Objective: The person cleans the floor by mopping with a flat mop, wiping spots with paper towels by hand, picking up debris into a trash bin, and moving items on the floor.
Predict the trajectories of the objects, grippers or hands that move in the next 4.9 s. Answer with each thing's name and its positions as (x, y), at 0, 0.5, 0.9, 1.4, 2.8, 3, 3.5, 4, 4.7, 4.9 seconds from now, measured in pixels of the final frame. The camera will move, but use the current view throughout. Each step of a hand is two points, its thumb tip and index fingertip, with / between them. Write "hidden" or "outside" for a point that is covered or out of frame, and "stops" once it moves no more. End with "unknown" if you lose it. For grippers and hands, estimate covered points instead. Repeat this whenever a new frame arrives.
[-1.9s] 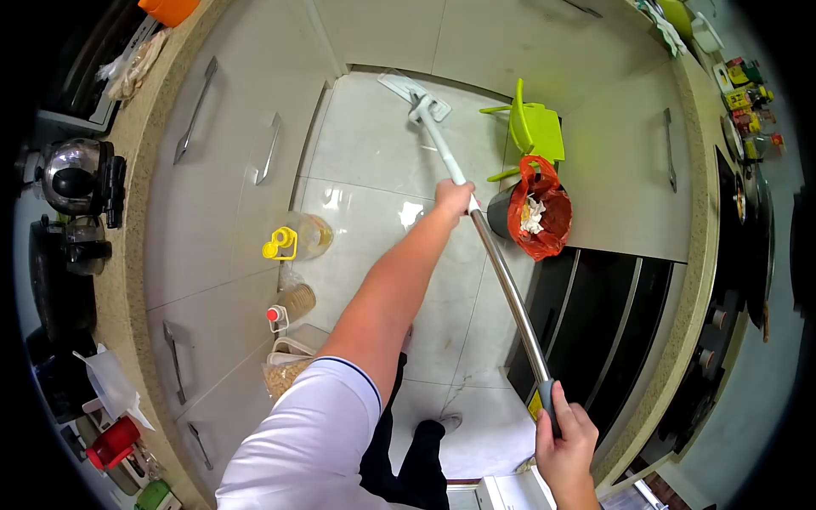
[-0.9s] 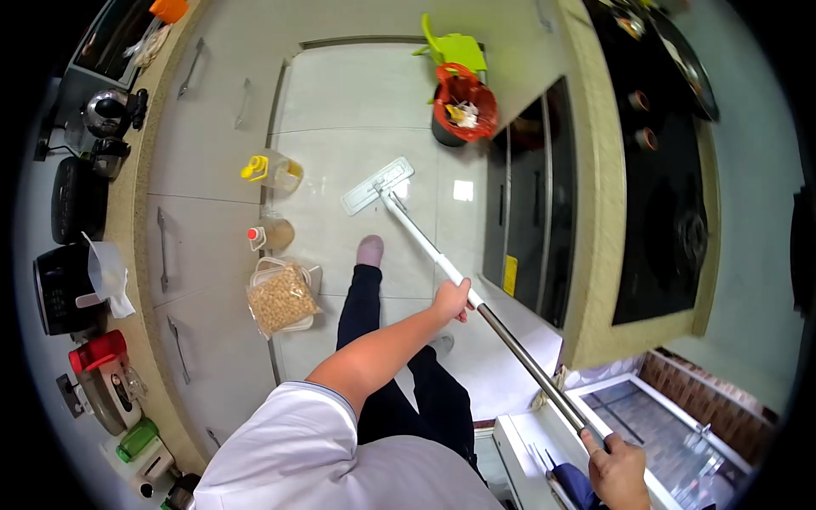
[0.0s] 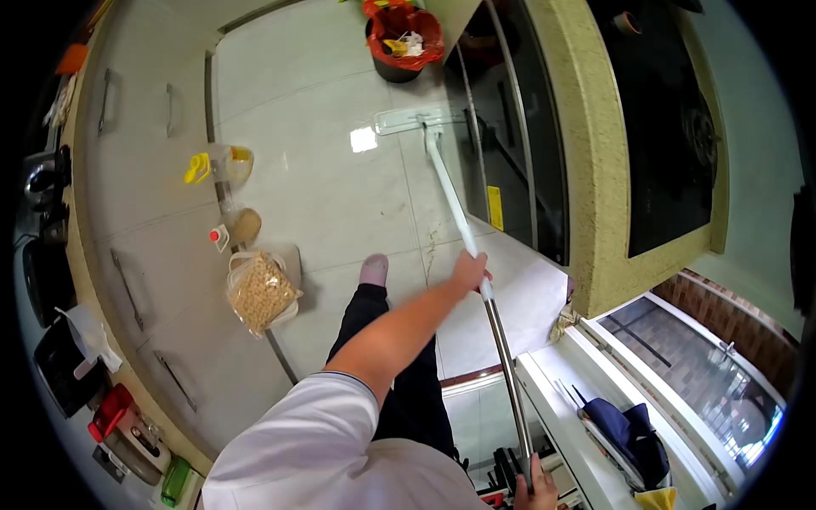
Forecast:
flat mop with white and steel handle: (486, 292) (431, 308) (381, 321) (473, 393) (510, 440) (500, 443) (521, 427) (547, 451) outside outside

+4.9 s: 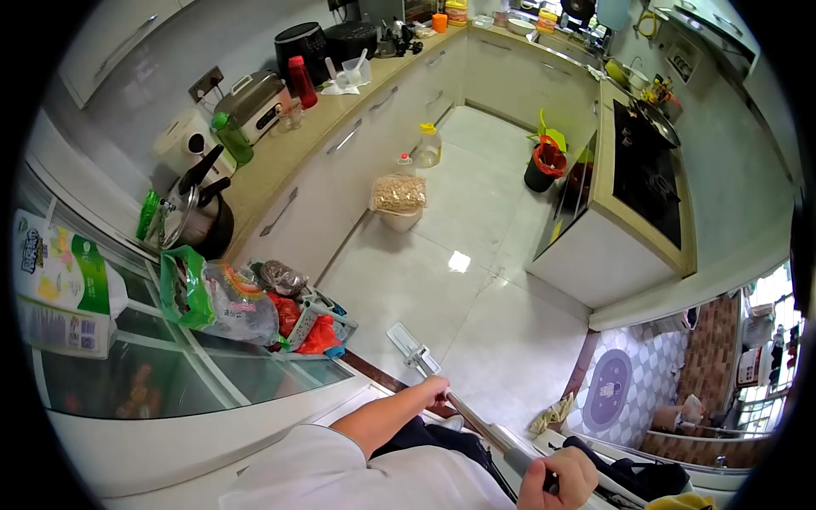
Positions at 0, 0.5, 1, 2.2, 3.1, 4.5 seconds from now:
flat mop with white and steel handle: (450, 398) (489, 440) (514, 458) (582, 427) (612, 351) (563, 477)
left hand: (449, 383)/(449, 390) (470, 413)/(469, 423) (503, 438)/(499, 444) (552, 411)/(542, 414) (610, 355)/(611, 355) (531, 470)/(523, 472)
right hand: (540, 463)/(546, 465) outside outside outside/(615, 504) (683, 446)/(679, 455) outside

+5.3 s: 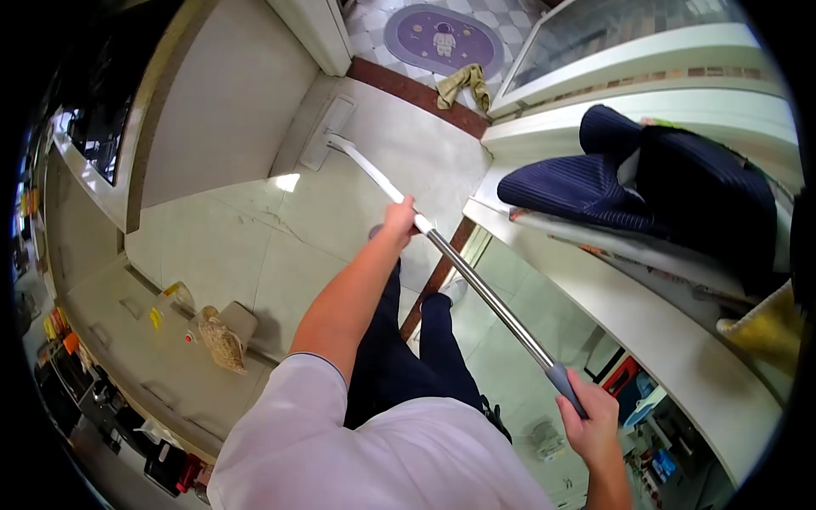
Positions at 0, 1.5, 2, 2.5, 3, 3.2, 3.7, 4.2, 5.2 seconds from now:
flat mop with white and steel handle: (423, 226) (327, 143) (252, 258) (386, 364) (350, 340) (298, 309) (360, 317) (318, 286) (462, 444)
left hand: (414, 197)/(417, 208) (371, 113)/(369, 122) (294, 214)/(295, 221) (410, 310)/(411, 313) (367, 299)/(371, 302) (315, 270)/(318, 273) (377, 264)/(382, 266) (342, 241)/(349, 243) (399, 342)/(406, 338)
right hand: (566, 403)/(576, 376) (587, 365)/(548, 245) (354, 442)/(253, 385) outside (467, 487)/(470, 466) (403, 443)/(404, 421) (520, 500)/(538, 490) (460, 474)/(448, 452) (634, 499)/(638, 494)

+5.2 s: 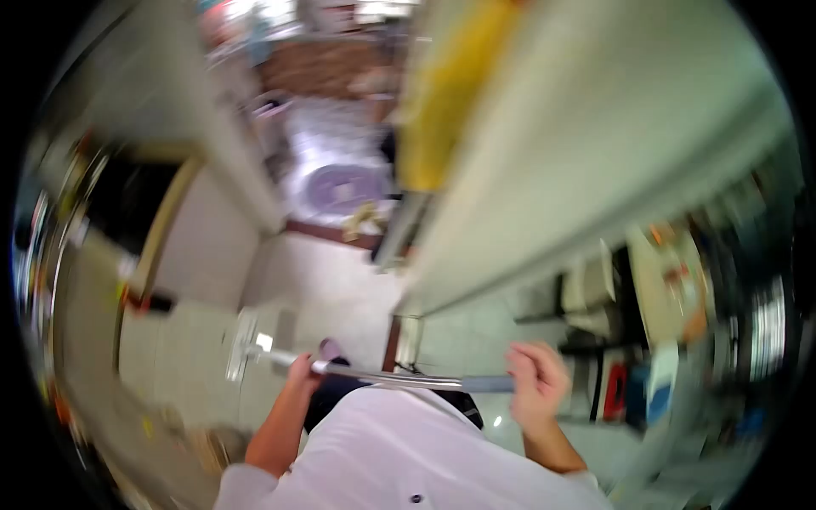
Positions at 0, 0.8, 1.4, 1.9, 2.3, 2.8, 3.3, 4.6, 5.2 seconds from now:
flat mop with white and steel handle: (325, 368) (451, 398) (392, 385) (346, 376) (392, 372) (471, 350) (509, 317) (457, 330) (357, 272)
left hand: (307, 353)/(315, 354) (366, 347)/(367, 350) (371, 348)/(375, 353) (342, 344)/(354, 353) (327, 330)/(338, 336) (377, 327)/(385, 332) (283, 342)/(303, 341) (369, 319)/(387, 326) (319, 269)/(324, 273)
right hand: (516, 358)/(516, 351) (608, 436)/(612, 430) (518, 437)/(512, 426) (376, 415)/(370, 406) (461, 425)/(447, 407) (480, 355)/(466, 348) (618, 307)/(591, 312) (527, 315)/(495, 331) (387, 249)/(394, 256)

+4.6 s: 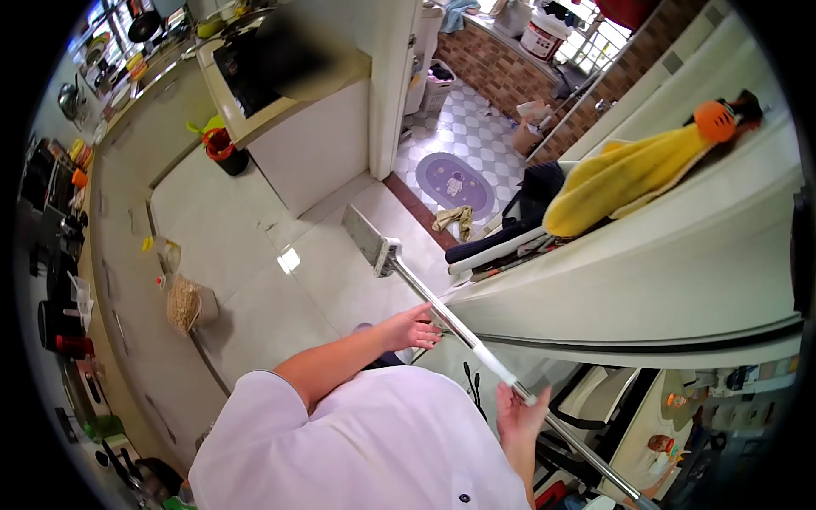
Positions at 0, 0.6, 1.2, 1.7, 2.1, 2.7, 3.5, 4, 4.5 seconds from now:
flat mop with white and steel handle: (491, 361) (453, 254) (467, 194) hidden hidden hidden hidden hidden hidden
left hand: (428, 304)/(435, 319) (409, 236)/(410, 242) (439, 204)/(439, 205) (463, 210)/(457, 215) (430, 239)/(413, 245) (441, 346)/(433, 336) (517, 383)/(511, 379) (626, 439)/(615, 441) (648, 477)/(646, 475)
right hand: (552, 386)/(519, 382) (504, 260)/(500, 269) (470, 224)/(478, 237) (489, 369)/(475, 375) (445, 471)/(435, 465) (382, 457)/(363, 453) (410, 487)/(396, 482) outside/(453, 509) outside

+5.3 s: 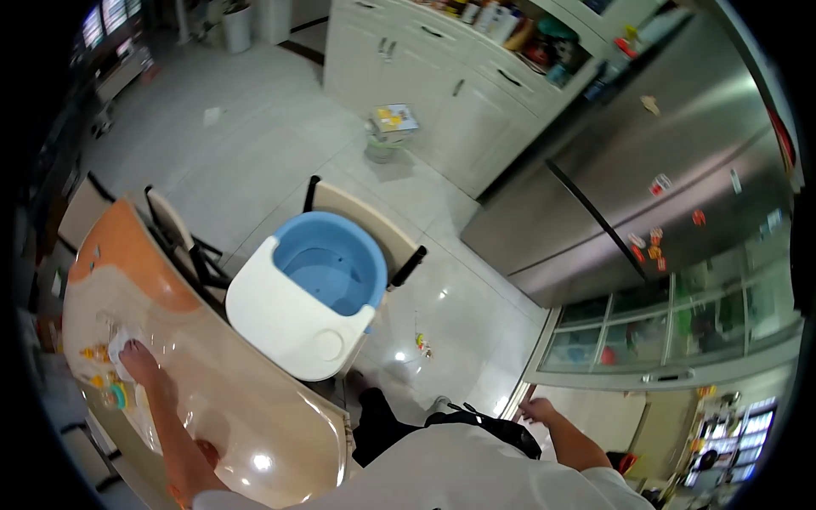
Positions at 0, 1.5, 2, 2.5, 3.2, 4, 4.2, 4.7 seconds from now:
white soft tissue pack: (124, 351) (594, 417) (549, 416) (510, 407) (257, 442) hidden hidden hidden
white paper towel sheet: hidden hidden hidden (541, 396) (569, 384) (572, 431) (588, 439) (625, 449)
left hand: (135, 342)/(134, 344) (587, 404)/(592, 406) (539, 401)/(550, 399) (503, 403)/(508, 388) (259, 456)/(249, 452) (583, 425)/(581, 422) (603, 436)/(601, 432) (639, 444)/(632, 444)
right hand: (519, 405)/(524, 412) (589, 427)/(598, 414) (555, 416)/(560, 412) (556, 389)/(551, 389) (583, 383)/(572, 379) (570, 438)/(571, 432) (583, 444)/(582, 438) (624, 449)/(619, 446)

